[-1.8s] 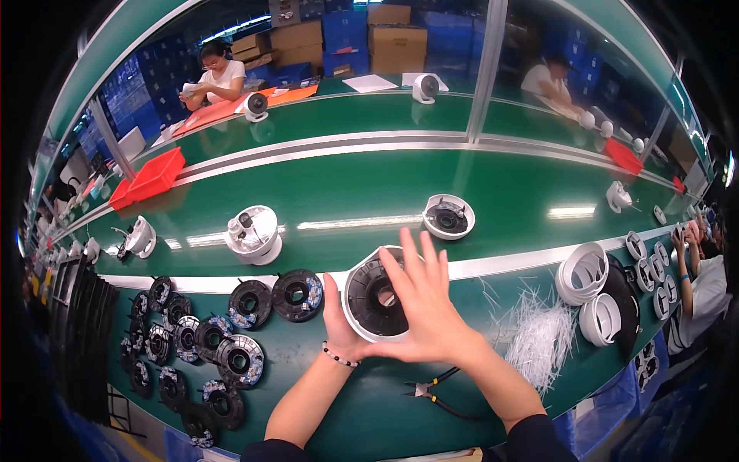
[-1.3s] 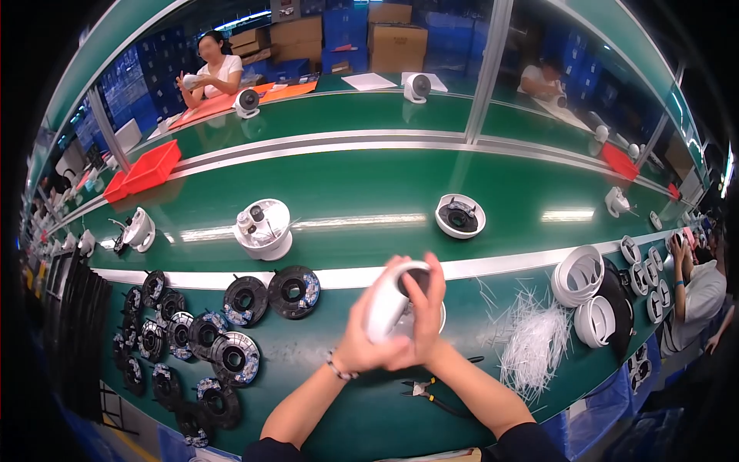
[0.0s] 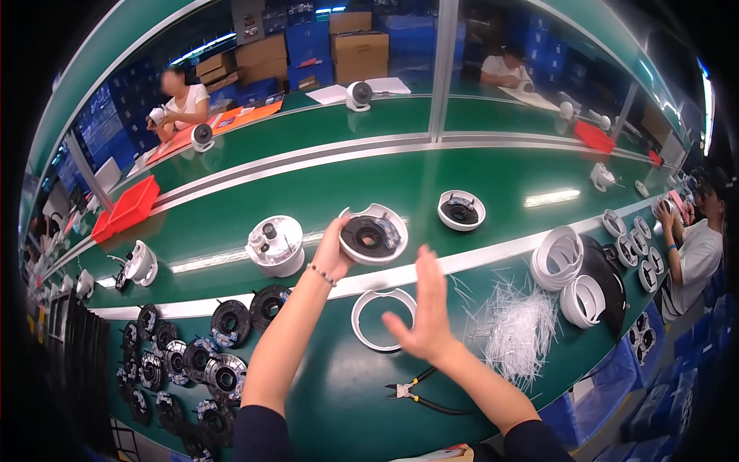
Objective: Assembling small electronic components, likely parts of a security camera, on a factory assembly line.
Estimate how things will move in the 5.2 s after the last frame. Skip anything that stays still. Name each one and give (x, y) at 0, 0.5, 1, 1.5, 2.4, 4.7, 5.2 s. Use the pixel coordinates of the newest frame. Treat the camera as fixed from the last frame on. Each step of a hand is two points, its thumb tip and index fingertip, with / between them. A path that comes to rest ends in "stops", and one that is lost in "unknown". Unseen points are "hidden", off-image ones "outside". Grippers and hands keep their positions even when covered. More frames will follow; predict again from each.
white ring housing with black insert: (373, 234) (377, 231) (449, 209) stops
black and yellow cutting pliers: (412, 392) (412, 392) (437, 392) (391, 250) (469, 241) (388, 396) (388, 396)
white plastic ring: (385, 319) (385, 319) (385, 319) (385, 319) (385, 319) (325, 311) (329, 313)
black disc with circuit board: (271, 307) (271, 307) (271, 307) (271, 307) (271, 307) (325, 312) (319, 311)
left hand: (345, 216)/(361, 220) (361, 231)/(361, 235) (308, 225)/(314, 225) (348, 241)/(347, 238) (358, 195)/(359, 189) (298, 300)/(328, 290) (299, 302)/(327, 289)
right hand: (385, 315)/(421, 260) (431, 426)/(421, 368) (464, 410)/(452, 379) (400, 275)/(402, 251) (465, 266)/(468, 237) (326, 344)/(356, 270) (326, 348)/(354, 275)

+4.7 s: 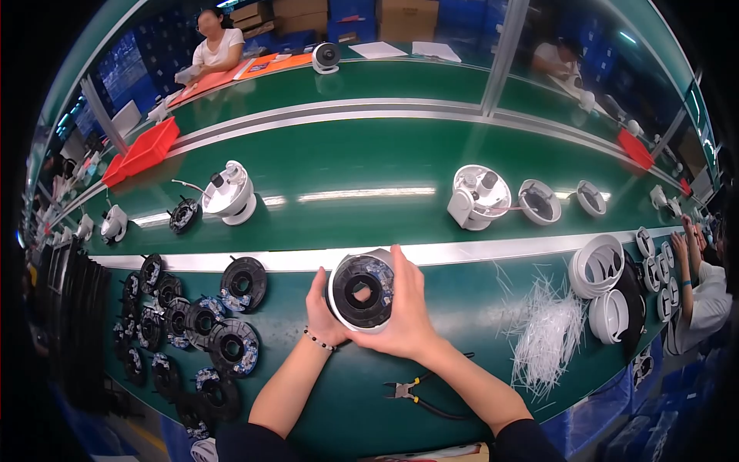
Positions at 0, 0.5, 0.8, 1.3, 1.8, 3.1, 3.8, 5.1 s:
black and yellow cutting pliers: (413, 392) (413, 392) (413, 392) (413, 392) (413, 392) (503, 333) (429, 307) (423, 405)
white plastic ring: (364, 291) (365, 291) (365, 292) (362, 299) (391, 270) (536, 208) stops
black disc with circuit board: (361, 291) (358, 292) (366, 293) (364, 300) (390, 273) (535, 210) stops
white camera base with wires: (229, 193) (229, 193) (229, 193) (229, 193) (229, 193) (402, 309) (425, 339) (446, 277)
left hand: (326, 269)/(363, 261) (328, 271)/(362, 260) (321, 266)/(373, 262) (325, 264)/(375, 266) (370, 250)/(400, 240) (369, 331)/(366, 294) (377, 299)/(378, 287) (392, 271)/(402, 270)
right hand: (353, 326)/(404, 246) (352, 329)/(399, 250) (358, 329)/(398, 250) (365, 337)/(383, 254) (379, 306)/(424, 239) (509, 365)/(512, 319) (464, 331)/(458, 290) (448, 424)/(443, 390)

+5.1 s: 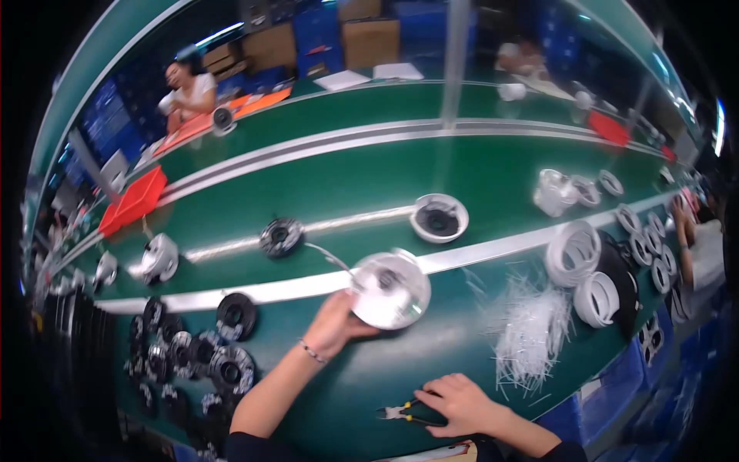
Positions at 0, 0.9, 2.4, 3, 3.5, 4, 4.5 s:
black and yellow cutting pliers: (408, 412) (386, 419) stops
white camera base with wires: (390, 290) (359, 205) stops
black disc with circuit board: (281, 237) (281, 237) (297, 293) (289, 292) (275, 310) (255, 321) (254, 325)
white plastic ring: (597, 298) (594, 294) (457, 310) (369, 327) (303, 303) (282, 318) (276, 322)
left hand: (351, 292)/(363, 289) (262, 227)/(255, 220) (308, 314)/(300, 298) (305, 315)/(295, 297) (282, 320)/(307, 294) (257, 300)/(294, 292) (254, 305)/(285, 295)
right hand: (431, 428)/(420, 396) (594, 308)/(601, 307) (483, 323)/(501, 320) (368, 358)/(372, 289) (299, 337)/(327, 265) (293, 357)/(286, 281) unknown

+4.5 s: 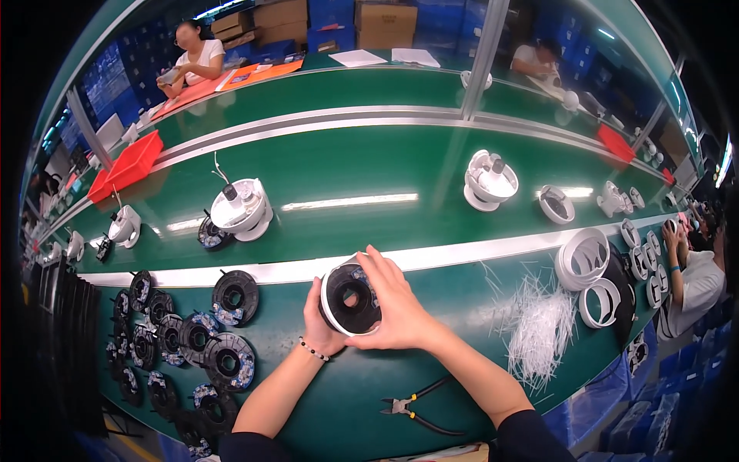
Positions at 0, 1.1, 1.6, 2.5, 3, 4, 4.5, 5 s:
black and yellow cutting pliers: (412, 407) (412, 407) (412, 407) (412, 407) (385, 396) (386, 266) (366, 277) (449, 418)
black disc with circuit board: (351, 298) (327, 297) (316, 302) (356, 214) (418, 209) stops
white plastic ring: (352, 296) (324, 293) (312, 300) (355, 212) (418, 207) stops
white camera base with wires: (241, 209) (241, 209) (241, 209) (241, 209) (277, 209) (339, 320) stops
left hand: (318, 276)/(355, 267) (287, 275)/(341, 268) (284, 283)/(332, 275) (333, 202)/(338, 204) (299, 222)/(298, 213) (316, 294)/(318, 287) (314, 275)/(317, 269) (341, 249)/(345, 220)

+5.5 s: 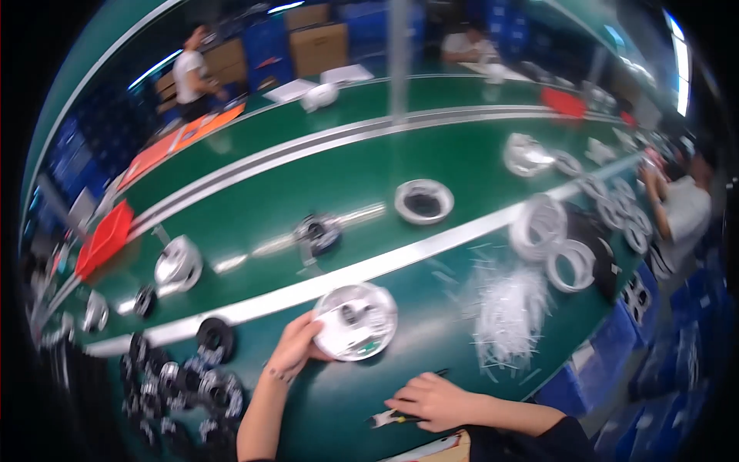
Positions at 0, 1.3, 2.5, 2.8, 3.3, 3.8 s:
black and yellow cutting pliers: (398, 416) (412, 405) stops
white camera base with wires: (354, 321) (350, 186) stops
black disc with circuit board: (318, 233) (336, 236) (260, 309) (283, 315) (286, 330) (290, 327)
white plastic ring: (570, 266) (588, 251) (335, 335) (300, 308) (292, 323) (303, 318)
left hand: (318, 320)/(330, 314) (329, 239)/(323, 233) (283, 324)/(251, 306) (308, 332)/(277, 305) (263, 316)/(299, 300) (264, 316)/(300, 298)
right hand: (422, 419)/(392, 402) (591, 268)/(594, 265) (355, 362)/(347, 291) (307, 339)/(334, 268) (303, 359)/(321, 278) (308, 352)/(329, 276)

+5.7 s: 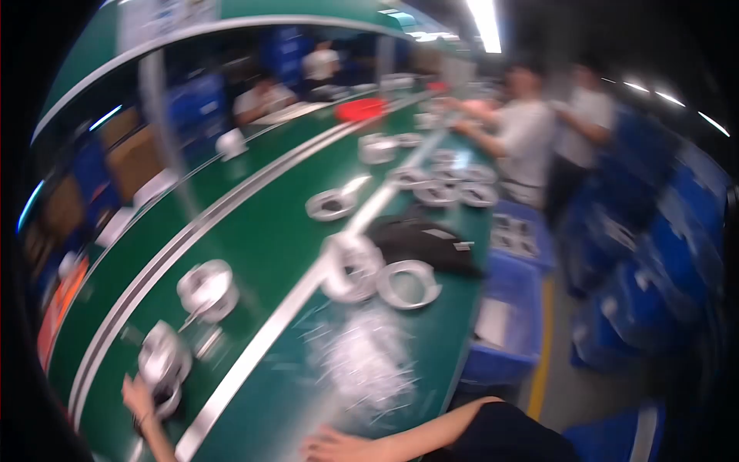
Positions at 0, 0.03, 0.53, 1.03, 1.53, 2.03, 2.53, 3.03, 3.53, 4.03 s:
black and yellow cutting pliers: (393, 452) (392, 452) (382, 451) (369, 451) (346, 414) (350, 392) (283, 382) (331, 360) outside outside
white camera base with wires: (164, 356) (164, 356) (164, 356) (196, 314) (208, 358) (281, 409) (269, 427) (269, 427) (276, 424) (128, 376)
left hand: (143, 375)/(134, 368) (138, 373)/(131, 368) (153, 375)/(153, 379) (165, 319)/(167, 321) (175, 358)/(178, 354) (238, 413)/(235, 408) (241, 423)/(236, 417) (207, 421)/(202, 414) (237, 437)/(226, 417) (132, 392)/(136, 384)
right hand: outside/(312, 460) outside outside/(315, 461) outside/(353, 448) (394, 441)/(341, 405) (348, 420)/(309, 394) (296, 382)/(255, 376) (330, 396)/(297, 377) outside (364, 377)/(357, 362)

